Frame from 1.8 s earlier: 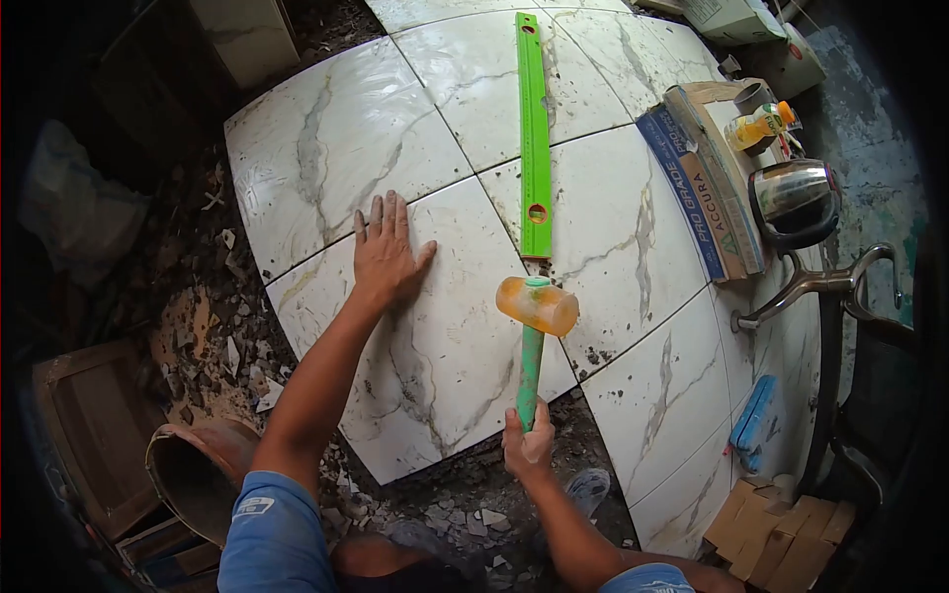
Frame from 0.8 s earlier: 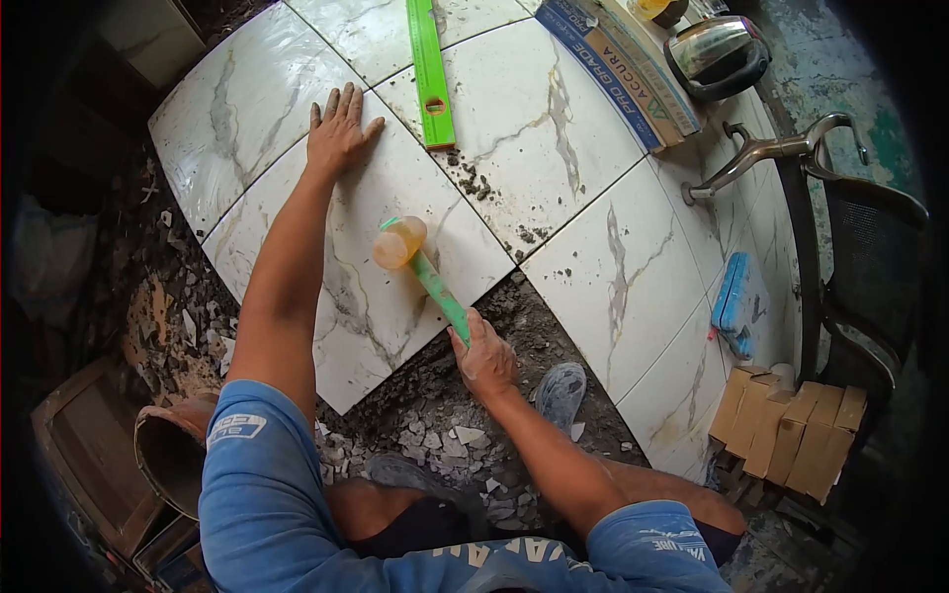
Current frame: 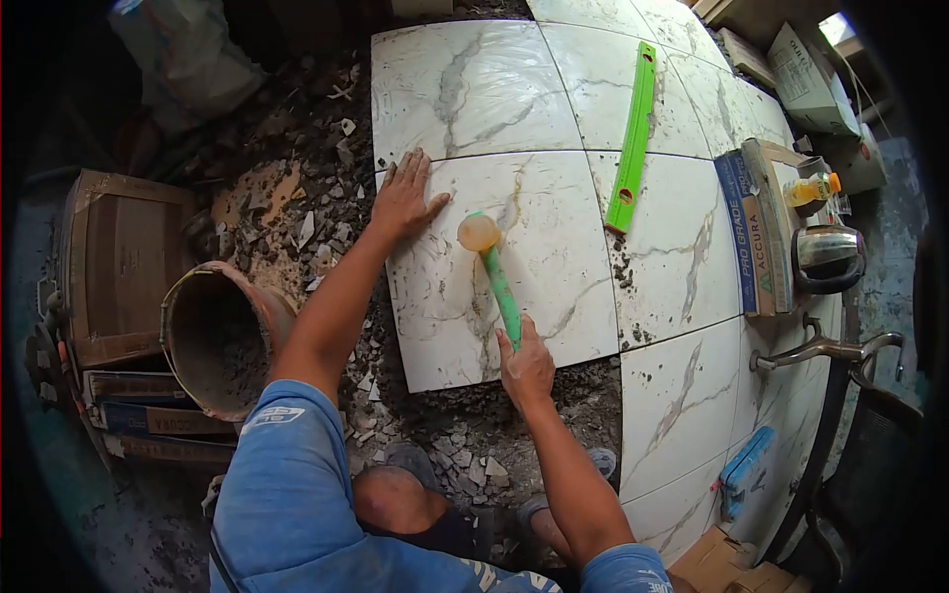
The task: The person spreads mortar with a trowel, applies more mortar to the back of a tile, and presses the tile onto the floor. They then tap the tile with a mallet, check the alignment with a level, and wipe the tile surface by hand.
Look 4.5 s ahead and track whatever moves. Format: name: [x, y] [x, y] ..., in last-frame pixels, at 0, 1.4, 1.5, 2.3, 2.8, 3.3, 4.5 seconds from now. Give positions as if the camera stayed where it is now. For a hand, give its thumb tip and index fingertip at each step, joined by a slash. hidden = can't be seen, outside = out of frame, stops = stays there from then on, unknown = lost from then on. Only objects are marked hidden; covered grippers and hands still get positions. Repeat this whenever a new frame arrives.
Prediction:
rubber mallet with orange head and green handle: [494, 270] [706, 347] stops
green spirit level: [636, 136] [607, 160] [585, 157] [561, 165] [571, 168] stops
left hand: [447, 193]/[423, 152] [461, 214]/[426, 169] [461, 214]/[425, 166] unknown
right hand: [502, 331]/[525, 318] [589, 262]/[589, 266] [579, 276]/[592, 274] [576, 293]/[596, 274] [580, 296]/[608, 283] [645, 186]/[661, 184] unknown

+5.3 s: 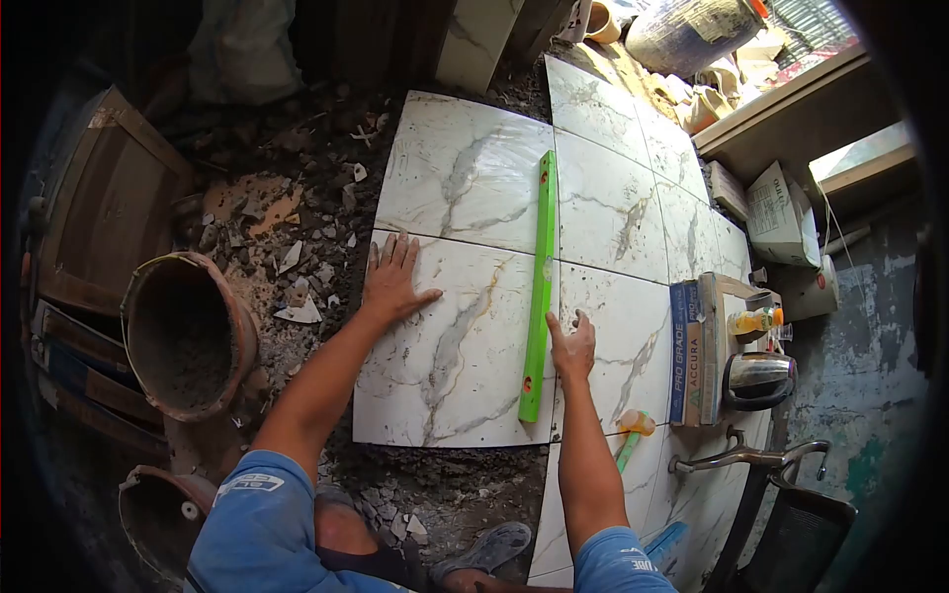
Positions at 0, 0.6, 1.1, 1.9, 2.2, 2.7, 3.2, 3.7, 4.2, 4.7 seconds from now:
green spirit level: [543, 282] [412, 247] [396, 273] stops
left hand: [438, 293]/[413, 240] [371, 331]/[348, 288] [370, 292]/[370, 266] [371, 284]/[373, 256] [372, 280]/[374, 250] [386, 254]/[390, 225] [386, 254]/[389, 226] [379, 260]/[380, 232] [375, 267]/[374, 239] [434, 328]/[445, 301]
right hand: [552, 317]/[579, 315] [393, 354]/[407, 346] [573, 329]/[591, 330] [586, 310]/[601, 309] [586, 310]/[601, 308] [526, 283]/[539, 264] [539, 393]/[554, 384] [570, 375]/[575, 361] [557, 451]/[569, 436] [531, 463]/[552, 442]

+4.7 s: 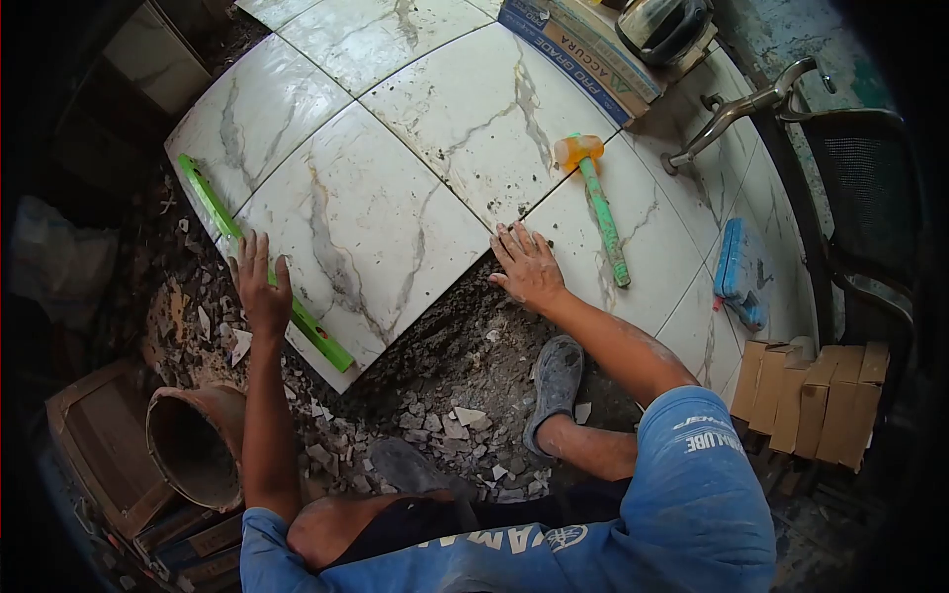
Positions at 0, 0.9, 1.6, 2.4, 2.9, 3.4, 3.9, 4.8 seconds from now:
rubber mallet with orange head and green handle: [598, 200] [513, 179] [365, 272] [610, 210] [620, 219] stops
green spirit level: [246, 255] [246, 255] [246, 255] [302, 255] [533, 180] [462, 148] [433, 154] [657, 180]
left hand: [276, 260]/[261, 235] [305, 224]/[261, 174] [304, 223]/[258, 180] [317, 263]/[295, 262] [564, 220]/[535, 223] [449, 207]/[421, 170] [463, 217]/[443, 184] [478, 258]/[468, 234]
right hand: [494, 276]/[493, 240] [508, 210]/[513, 224] [380, 313]/[400, 321] [621, 249]/[633, 244] [597, 307]/[598, 267] [525, 227]/[523, 204] [485, 215]/[481, 194] [696, 270]/[701, 253]

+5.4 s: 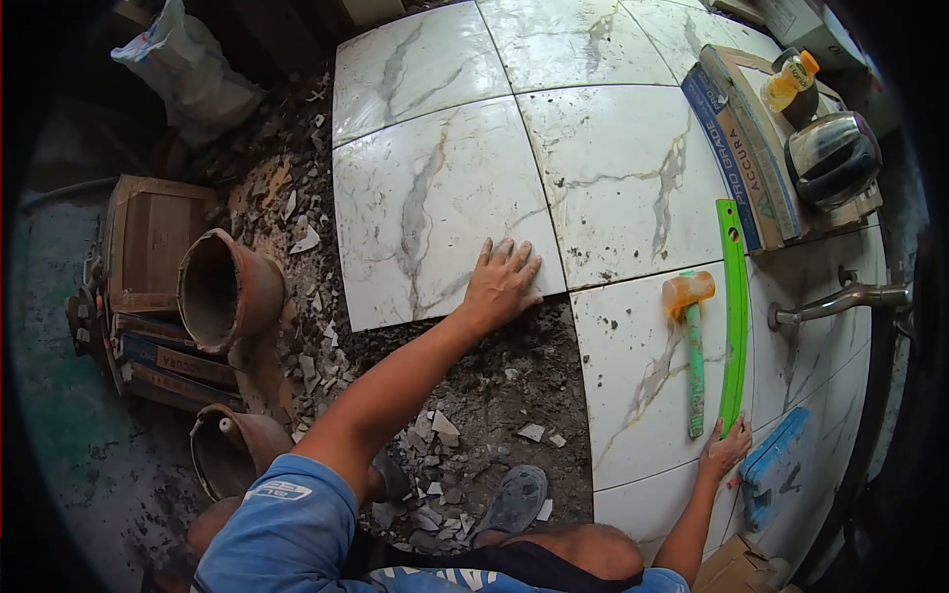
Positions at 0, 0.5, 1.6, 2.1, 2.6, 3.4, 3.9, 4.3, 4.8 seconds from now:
rubber mallet with orange head and green handle: [694, 341] [694, 332] [698, 335] [695, 326] [695, 327] [677, 421] [686, 405] stops
green spirit level: [735, 319] [738, 339] stops
left hand: [536, 297]/[536, 257] [388, 251]/[353, 223] [318, 209]/[317, 196] [290, 418]/[278, 385] [339, 530]/[352, 512] [253, 508]/[259, 497] [279, 552]/[283, 543] [286, 550]/[291, 543] [265, 490]/[262, 474]
right hand: [720, 421]/[743, 414] [681, 373]/[707, 361] [676, 374]/[700, 366] [673, 370]/[702, 357] [670, 377]/[695, 367] [651, 457]/[683, 449] [573, 356]/[608, 333] [622, 314]/[648, 298] [618, 309]/[640, 298]

